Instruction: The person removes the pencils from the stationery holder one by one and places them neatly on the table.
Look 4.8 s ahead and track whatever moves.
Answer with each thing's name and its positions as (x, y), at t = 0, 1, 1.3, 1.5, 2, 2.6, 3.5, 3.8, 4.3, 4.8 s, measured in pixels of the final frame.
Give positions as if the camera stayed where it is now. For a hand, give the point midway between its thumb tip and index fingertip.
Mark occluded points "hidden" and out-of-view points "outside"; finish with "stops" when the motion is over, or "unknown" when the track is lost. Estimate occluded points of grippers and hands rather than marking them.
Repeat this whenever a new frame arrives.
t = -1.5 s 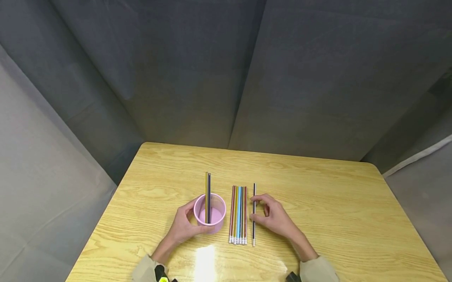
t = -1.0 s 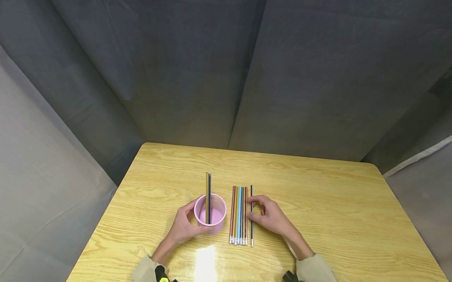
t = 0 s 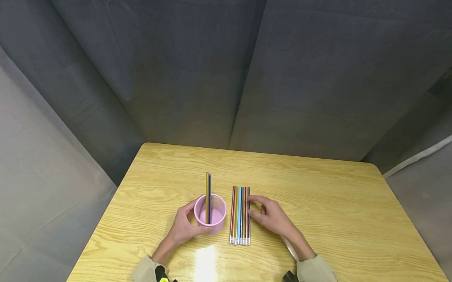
navy and silver pencil: (210, 199) (210, 199) (210, 199) (210, 199) (210, 199) (212, 198) (221, 191) (224, 188) (231, 190) (238, 195)
right hand: (256, 203) (234, 201) (227, 200) (224, 200) (222, 200) (224, 198) (233, 187) (237, 183) (240, 185) (246, 188)

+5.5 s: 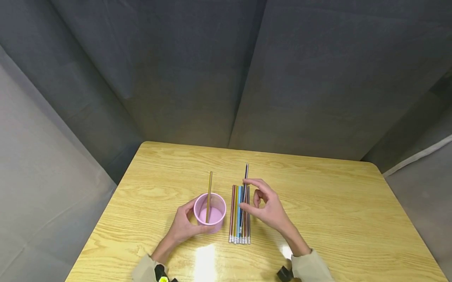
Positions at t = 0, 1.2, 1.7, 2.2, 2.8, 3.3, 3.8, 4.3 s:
navy and silver pencil: (244, 199) (254, 208) (254, 211) (252, 213) stops
right hand: (252, 192) (261, 201) (261, 205) (260, 206) (258, 208) (251, 203) (243, 200) (236, 199)

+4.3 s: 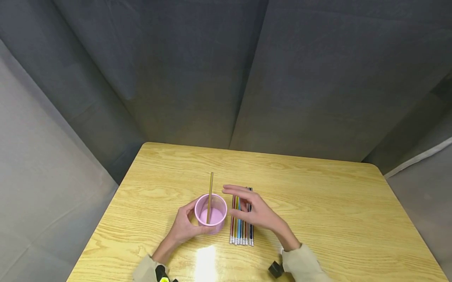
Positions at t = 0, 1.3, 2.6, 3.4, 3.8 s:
yellow pencil: (210, 198) (211, 198) (214, 197) (226, 188) hidden
right hand: (237, 200) (225, 199) (226, 197) (237, 185) unknown

